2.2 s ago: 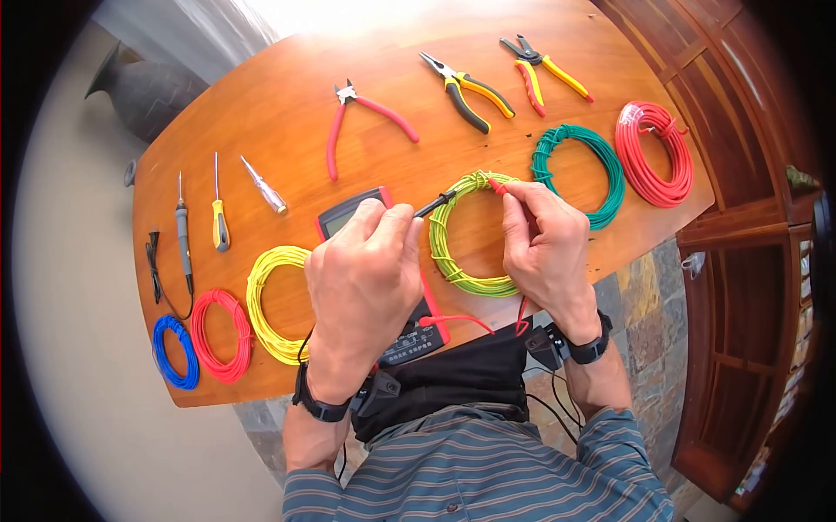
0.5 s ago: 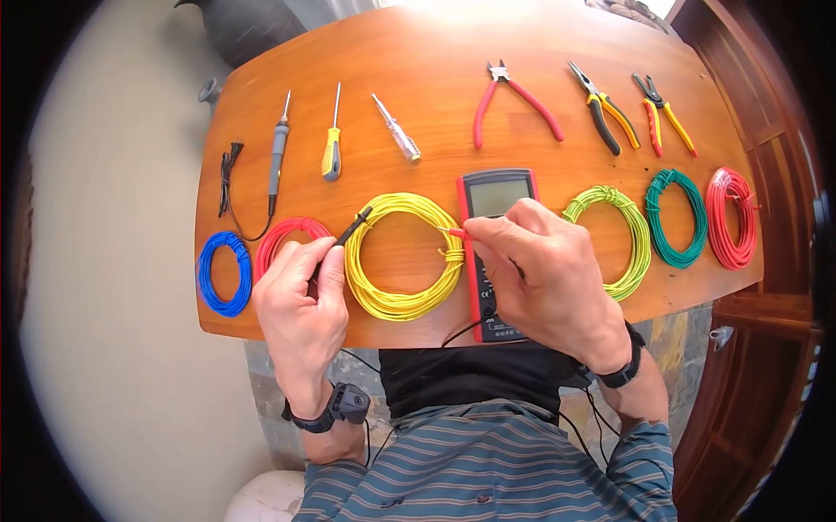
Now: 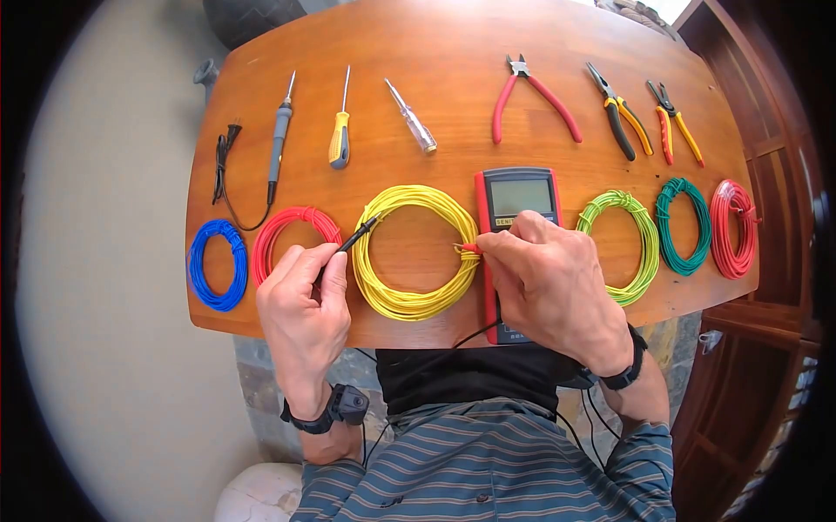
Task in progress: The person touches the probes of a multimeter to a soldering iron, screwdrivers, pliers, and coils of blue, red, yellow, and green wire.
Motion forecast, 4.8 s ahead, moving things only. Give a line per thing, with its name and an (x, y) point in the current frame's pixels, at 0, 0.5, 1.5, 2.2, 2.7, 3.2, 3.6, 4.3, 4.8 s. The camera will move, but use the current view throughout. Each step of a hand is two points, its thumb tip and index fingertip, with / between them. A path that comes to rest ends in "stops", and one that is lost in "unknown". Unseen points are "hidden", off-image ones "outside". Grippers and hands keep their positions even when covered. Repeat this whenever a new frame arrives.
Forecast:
black multimeter probe: (350, 241) (353, 243) (356, 245) (315, 256) (271, 263) (276, 252) stops
red multimeter probe: (474, 248) (476, 249) (474, 251) (479, 246) (325, 208) (321, 253) (327, 253) (336, 256) (339, 266)
left hand: (340, 256)/(334, 248) (342, 257)/(337, 250) (341, 261)/(338, 254) (311, 275)/(307, 265) (260, 278)/(260, 273) (271, 266)/(267, 261) (271, 265)/(267, 260) stops
right hand: (496, 259)/(487, 244) (498, 262)/(488, 246) (494, 267)/(491, 255) (503, 259)/(493, 244) (341, 216)/(345, 210) (337, 258)/(351, 258) (344, 258)/(360, 261) (352, 263)/(367, 263) (356, 271)/(375, 274)

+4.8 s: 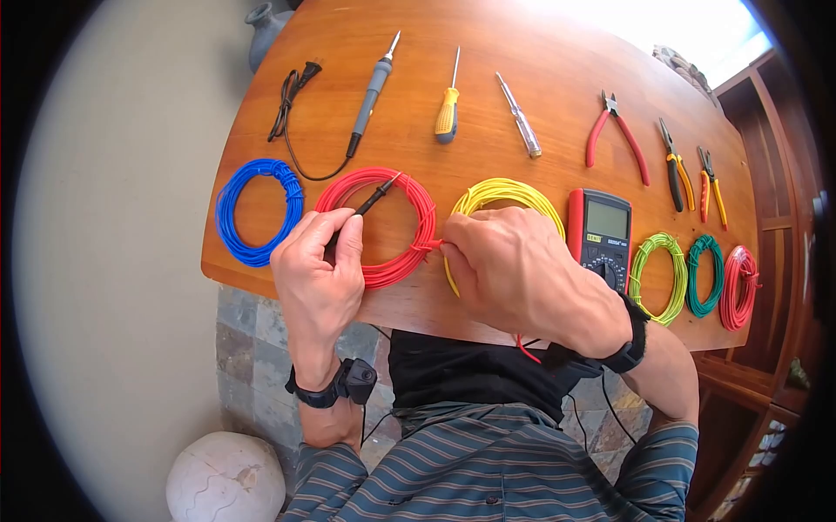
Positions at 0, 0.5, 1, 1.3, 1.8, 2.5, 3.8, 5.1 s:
black multimeter probe: (364, 207) (366, 206) (366, 205) (367, 206) (366, 206) (366, 207) (241, 206) (240, 209)
red multimeter probe: (438, 243) (444, 261) (440, 261) (439, 262) (442, 263) (443, 262) (282, 173) (289, 175)
left hand: (356, 219)/(350, 215) (357, 218)/(351, 214) (356, 218)/(351, 214) (357, 218)/(352, 214) (358, 218)/(352, 216) (358, 220)/(353, 218) (235, 217)/(239, 219) (234, 220)/(237, 221)
right hand: (457, 253)/(475, 260) (471, 290)/(484, 279) (466, 287)/(476, 274) (469, 288)/(479, 278) (472, 288)/(481, 279) (473, 284)/(479, 277) (298, 173)/(310, 180) (301, 180)/(324, 190)

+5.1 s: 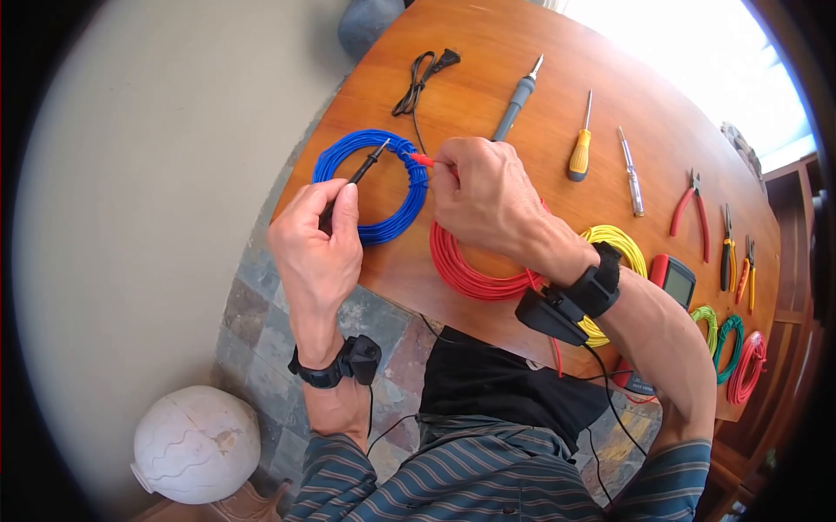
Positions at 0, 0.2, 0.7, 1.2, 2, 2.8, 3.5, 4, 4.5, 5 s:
black multimeter probe: (357, 177) (360, 181) (361, 175) (361, 172) (361, 171) (363, 169) (377, 168) (529, 64) (502, 63) (553, 80)
red multimeter probe: (426, 161) (426, 162) (427, 162) (427, 162) (426, 161) (428, 162) (477, 128) (607, 98) (551, 68) (597, 75)
left hand: (348, 187)/(347, 190) (352, 189)/(348, 192) (355, 182)/(352, 186) (354, 180)/(352, 185) (354, 181)/(353, 186) (355, 178)/(355, 185) (365, 183)/(364, 180) (511, 65)/(508, 61) (489, 61)/(488, 60) (538, 72)/(537, 69)
right hand: (440, 171)/(458, 188) (439, 171)/(459, 189) (440, 173)/(459, 190) (441, 175)/(456, 190) (445, 178)/(455, 189) (444, 182)/(455, 189) (510, 152)/(507, 169) (622, 109)/(607, 110) (566, 84)/(559, 83) (613, 90)/(604, 88)

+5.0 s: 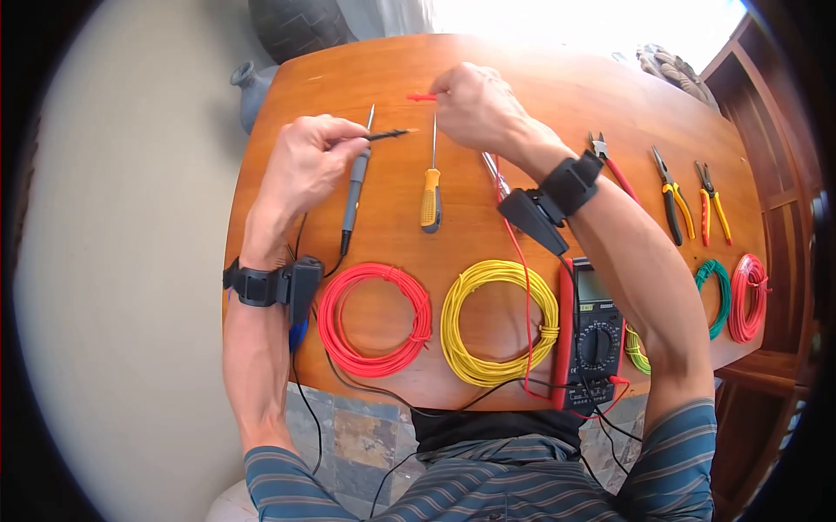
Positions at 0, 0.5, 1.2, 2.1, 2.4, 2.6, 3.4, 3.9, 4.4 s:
black multimeter probe: (378, 136) (410, 152) (447, 149) (545, 232) (599, 152) (589, 148) (662, 175) (677, 173) hidden
red multimeter probe: (426, 98) (454, 132) (502, 148) (707, 140) (623, 152) (618, 154) (678, 186) (713, 199) hidden
left hand: (357, 140)/(359, 134) (390, 156)/(391, 148) (430, 156)/(431, 148) (535, 322)/(530, 270) (590, 158)/(571, 161) (580, 150)/(564, 152) (655, 171)/(641, 169) (675, 177)/(656, 171) unknown
right hand: (447, 106)/(443, 105) (481, 134)/(468, 131) (529, 143)/(514, 142) (714, 151)/(698, 157) (634, 154)/(628, 158) (627, 162)/(625, 167) (682, 195)/(680, 207) (717, 213)/(706, 223) unknown

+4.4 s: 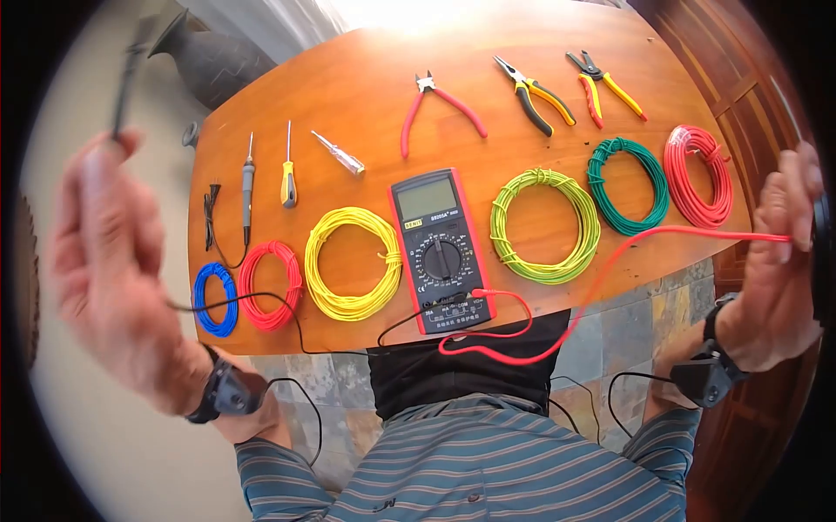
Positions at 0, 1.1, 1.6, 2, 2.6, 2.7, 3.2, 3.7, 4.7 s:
black multimeter probe: (124, 98) (579, 62) (605, 63) (694, 143) (691, 143) (690, 143) (618, 128) (600, 140) (550, 152)
red multimeter probe: (792, 130) (606, 78) (667, 81) (728, 164) (732, 172) (732, 172) (696, 164) (641, 157) (634, 164)
left hand: (106, 162)/(134, 145) (574, 64)/(564, 68) (607, 64)/(597, 66) (686, 136)/(682, 132) (682, 139)/(681, 134) (680, 136)/(677, 132) (609, 122)/(602, 119) (588, 133)/(582, 128) (536, 148)/(531, 140)

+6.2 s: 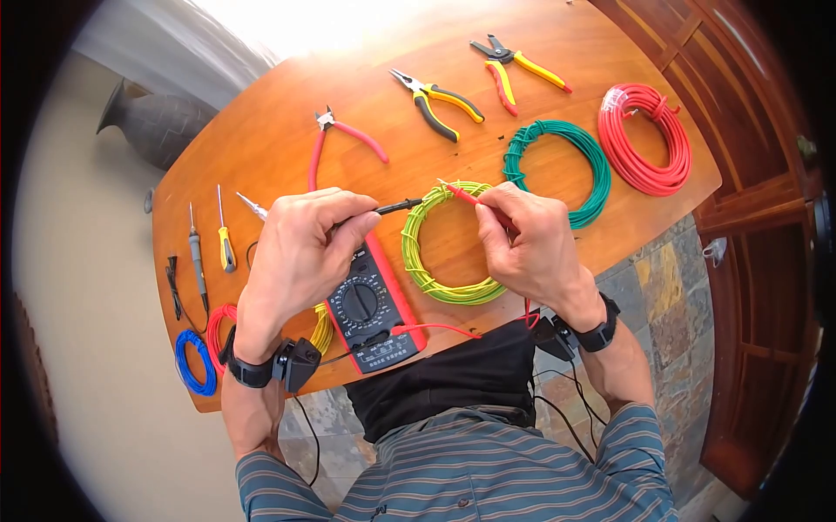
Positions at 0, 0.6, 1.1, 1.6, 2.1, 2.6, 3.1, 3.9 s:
black multimeter probe: (389, 209) (340, 207) (241, 311) (241, 323) (242, 333) (238, 320) (241, 327) (136, 427)
red multimeter probe: (468, 197) (468, 196) (355, 273) (303, 313) (306, 310) (307, 309) (308, 311) (266, 300)
left hand: (370, 221)/(367, 213) (316, 225)/(314, 213) (231, 330)/(227, 317) (160, 420)/(152, 412) (240, 344)/(234, 337) (237, 331)/(232, 324) (239, 340)/(235, 333) (147, 454)/(145, 434)
right hand: (482, 210)/(485, 207) (483, 211)/(485, 209) (383, 284)/(376, 278) (326, 314)/(327, 312) (328, 318)/(330, 316) (328, 318)/(333, 316) (328, 317)/(329, 317) (283, 309)/(280, 308)

